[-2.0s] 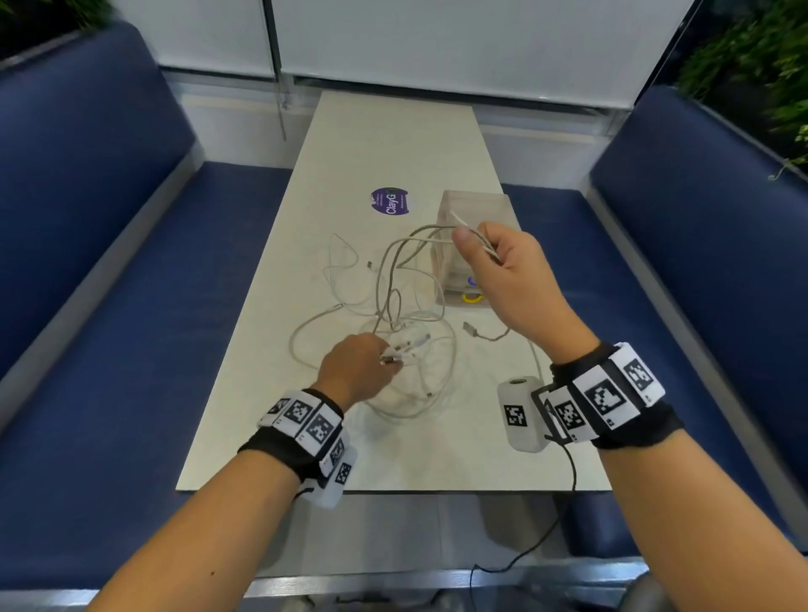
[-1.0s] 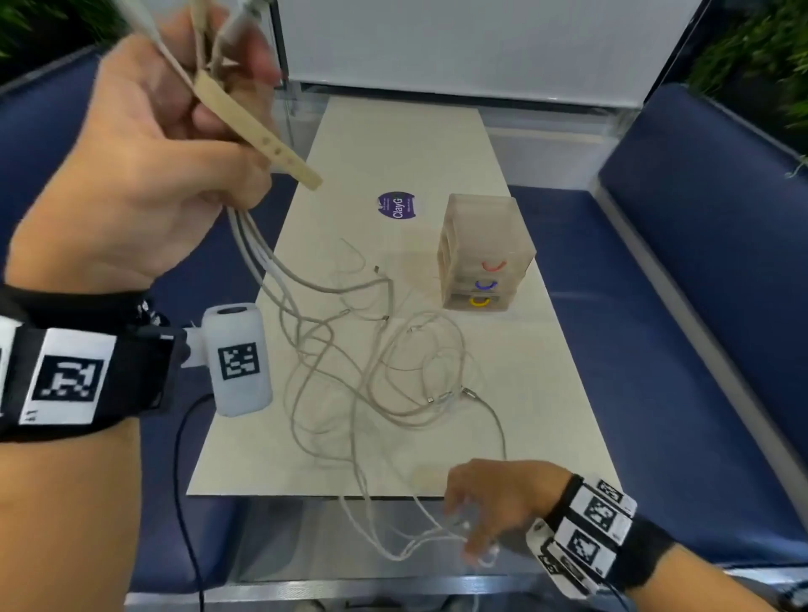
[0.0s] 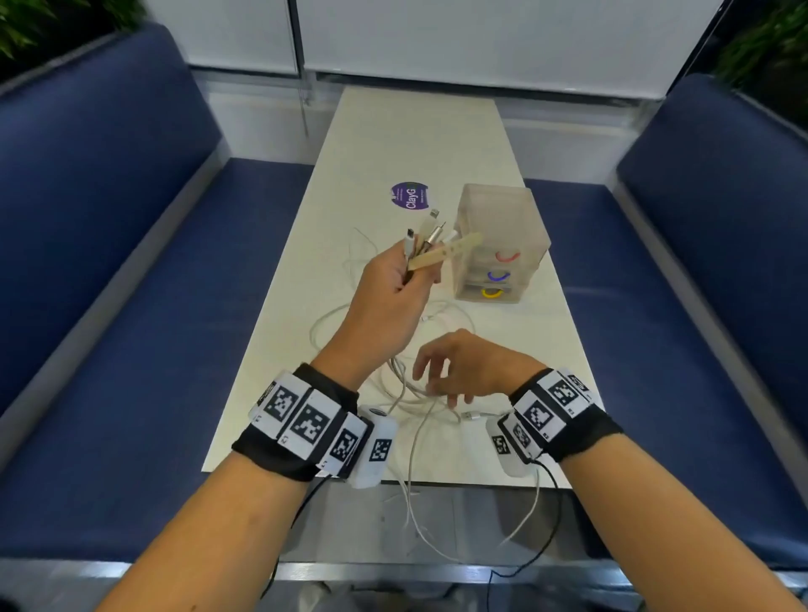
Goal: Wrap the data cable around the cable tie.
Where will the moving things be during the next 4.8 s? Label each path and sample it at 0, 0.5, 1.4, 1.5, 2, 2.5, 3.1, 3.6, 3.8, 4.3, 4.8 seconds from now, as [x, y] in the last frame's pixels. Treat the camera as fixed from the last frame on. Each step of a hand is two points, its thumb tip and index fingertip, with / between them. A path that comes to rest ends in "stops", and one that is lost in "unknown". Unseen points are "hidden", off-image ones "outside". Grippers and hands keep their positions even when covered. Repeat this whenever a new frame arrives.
bundle of white data cables: [404, 360] [398, 387] [387, 380] [386, 380] [381, 351] [382, 318] [353, 252] [358, 254] [364, 249] [377, 294] [373, 308]
left hand: [436, 250]/[435, 282] [443, 298]/[406, 333] [413, 293]/[391, 327] [410, 288]/[387, 322] [384, 213]/[379, 249] [388, 151]/[403, 179] [323, 52]/[319, 86] [273, 13]/[253, 67] [249, 8]/[215, 52] [430, 111]/[407, 154] [401, 164]/[393, 200]
right hand: [435, 383]/[423, 381] [472, 371]/[452, 364] [444, 376]/[450, 379] [441, 360]/[448, 361] [437, 193]/[444, 202] [411, 150]/[420, 158] [384, 299]/[371, 292] [379, 324]/[402, 352] [398, 346]/[395, 381] [441, 396]/[398, 372] [397, 292]/[365, 372]

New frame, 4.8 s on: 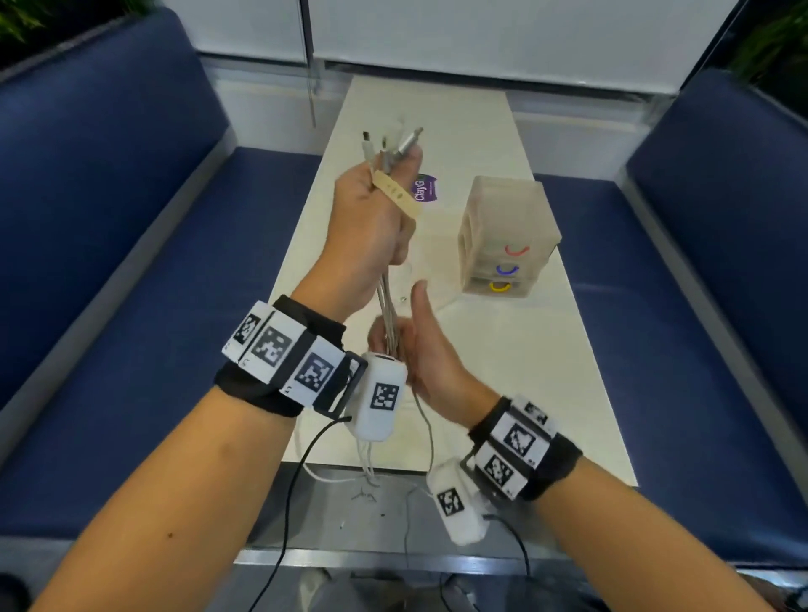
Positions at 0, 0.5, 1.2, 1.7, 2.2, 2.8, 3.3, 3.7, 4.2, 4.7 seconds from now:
bundle of white data cables: [386, 297] [374, 291] [433, 385] [428, 393] [410, 301] [423, 425] [375, 373] [363, 367] [378, 352] [388, 340]
left hand: [419, 151]/[410, 187] [359, 6]/[329, 82] [461, 377]/[443, 349] [421, 392]/[403, 385] [404, 288]/[383, 289] [416, 431]/[402, 408] [470, 292]/[464, 333] [425, 256]/[391, 311] [393, 238]/[394, 263] [408, 212]/[415, 249]
right hand: [410, 281]/[376, 361] [380, 438]/[423, 462] [408, 396]/[430, 402] [424, 421]/[452, 405] [403, 450]/[452, 453] [472, 461]/[428, 413] [432, 369]/[418, 368] [413, 368]/[401, 363] [438, 277]/[437, 280] [405, 262]/[407, 258]

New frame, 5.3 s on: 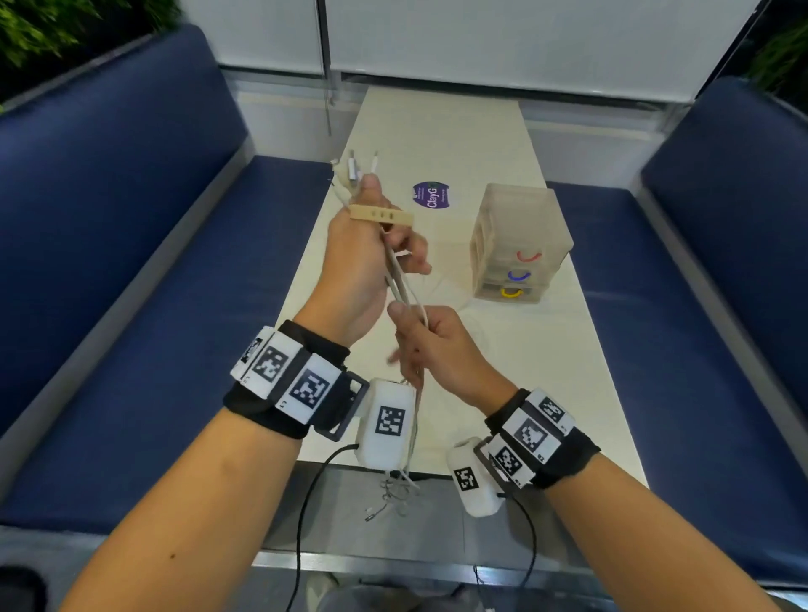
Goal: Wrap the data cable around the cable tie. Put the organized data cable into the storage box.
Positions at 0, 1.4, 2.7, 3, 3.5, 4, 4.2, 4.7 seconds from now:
bundle of white data cables: [399, 284] [430, 375] [385, 327] [399, 312] [391, 339] [374, 343] [381, 339] [398, 343]
left hand: [372, 176]/[392, 221] [457, 363]/[404, 357] [464, 221]/[443, 269] [471, 193]/[427, 234] [431, 234]/[399, 262] [391, 241]/[369, 267] [394, 240]/[384, 269] [400, 214]/[435, 272]
right hand: [389, 305]/[418, 349] [424, 374]/[432, 378] [421, 483]/[416, 468] [456, 409]/[430, 400] [462, 334]/[449, 318] [425, 380]/[422, 378] [419, 321]/[414, 317] [410, 249]/[412, 240]

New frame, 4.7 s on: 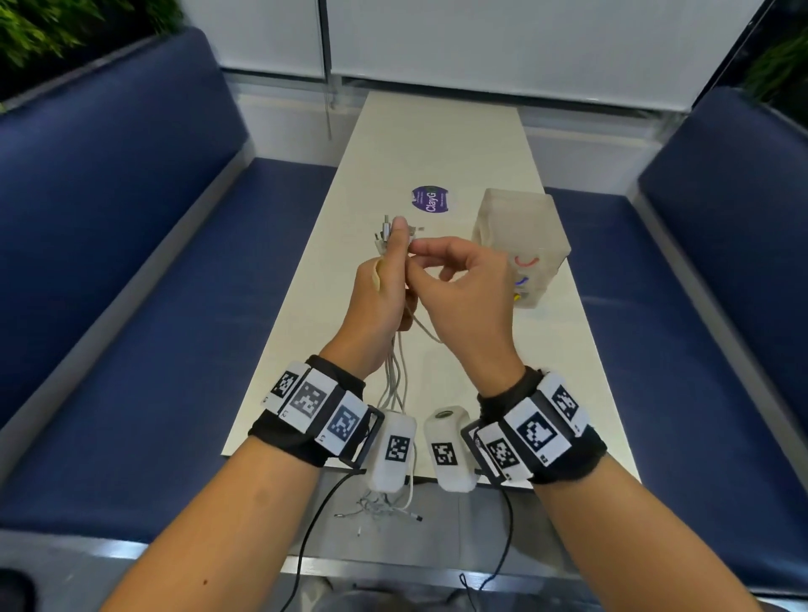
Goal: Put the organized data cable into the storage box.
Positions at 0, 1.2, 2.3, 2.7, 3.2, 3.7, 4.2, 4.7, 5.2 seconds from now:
bundle of white data cables: [396, 347] [434, 397] [448, 326] [448, 340] [359, 305] [413, 336] [425, 336] [407, 292] [461, 352]
left hand: [399, 218]/[433, 276] [428, 389]/[410, 375] [425, 267]/[405, 278] [430, 301]/[416, 307] [407, 156]/[418, 179] [512, 240]/[504, 286] [559, 228]/[538, 287] [498, 59]/[469, 147] [493, 334]/[439, 341]
right hand: [409, 253]/[411, 244] [409, 419]/[434, 415] [462, 481]/[437, 389] [455, 272]/[414, 322] [383, 469]/[424, 498] [444, 485]/[415, 423] [426, 427]/[415, 431] [375, 391]/[400, 431] [473, 332]/[479, 340]

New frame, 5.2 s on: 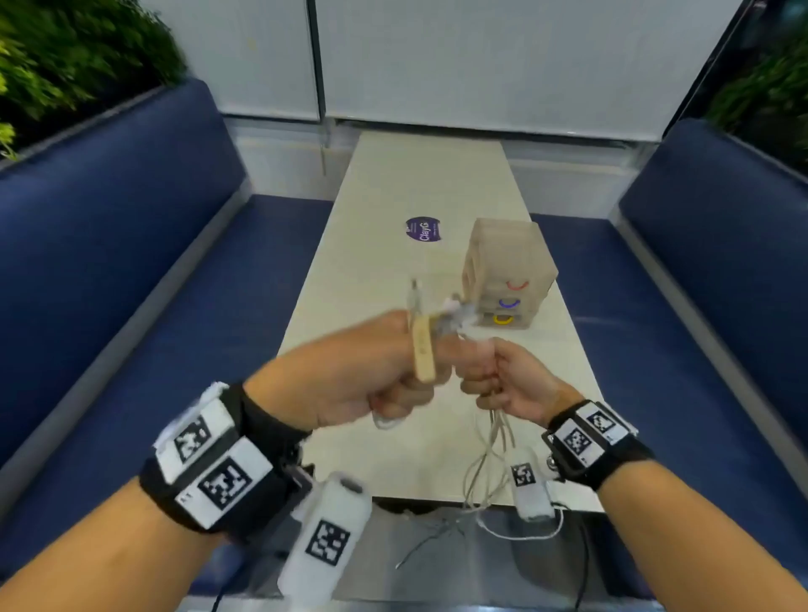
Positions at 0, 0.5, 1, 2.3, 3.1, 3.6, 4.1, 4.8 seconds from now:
bundle of white data cables: [461, 372] [439, 333] [411, 332] [437, 391] [397, 316] [410, 314] [416, 346] [421, 375]
left hand: [490, 352]/[442, 360] [430, 389]/[418, 374] [447, 274]/[437, 306] [460, 363]/[433, 426] [410, 255]/[403, 288] [370, 199]/[371, 249] [453, 275]/[424, 320] [467, 443]/[426, 429]
right hand: [471, 353]/[477, 361] [441, 310]/[453, 327] [415, 309]/[415, 341] [419, 374]/[431, 372] [405, 357]/[419, 350] [445, 346]/[460, 385] [429, 367]/[450, 392] [405, 343]/[422, 370]

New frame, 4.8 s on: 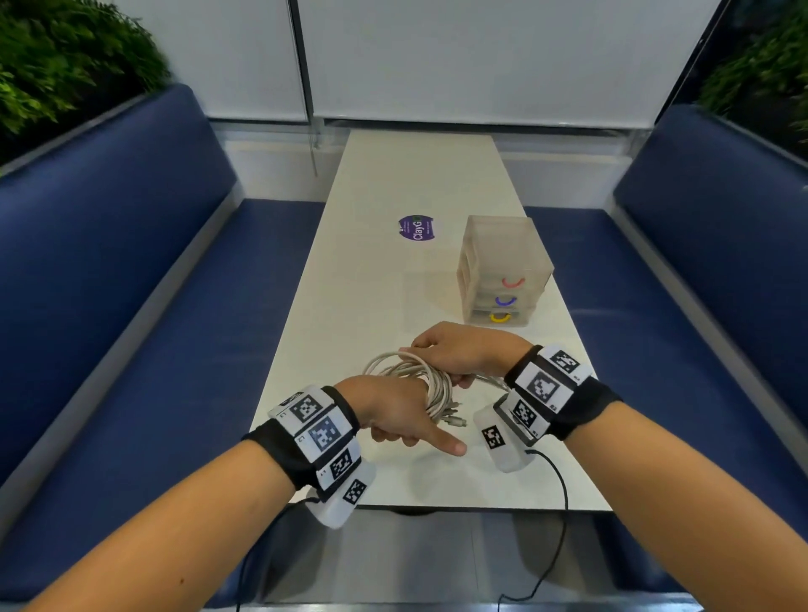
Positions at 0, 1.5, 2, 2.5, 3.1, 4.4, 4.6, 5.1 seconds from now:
bundle of white data cables: [417, 381] [389, 299] [408, 300] [349, 277] [411, 331] [519, 305] [513, 310] [561, 323]
left hand: [466, 449]/[424, 436] [406, 246]/[395, 274] [397, 263]/[372, 294] [380, 258]/[363, 284] [422, 303]/[401, 326] [519, 272]/[555, 288] [517, 285]/[548, 295] [522, 280]/[529, 291]
right hand: [399, 348]/[418, 375] [416, 336]/[426, 337] [416, 320]/[452, 302] [437, 310]/[400, 390] [434, 296]/[419, 325] [537, 296]/[524, 305] [532, 298]/[520, 308] [591, 296]/[593, 323]

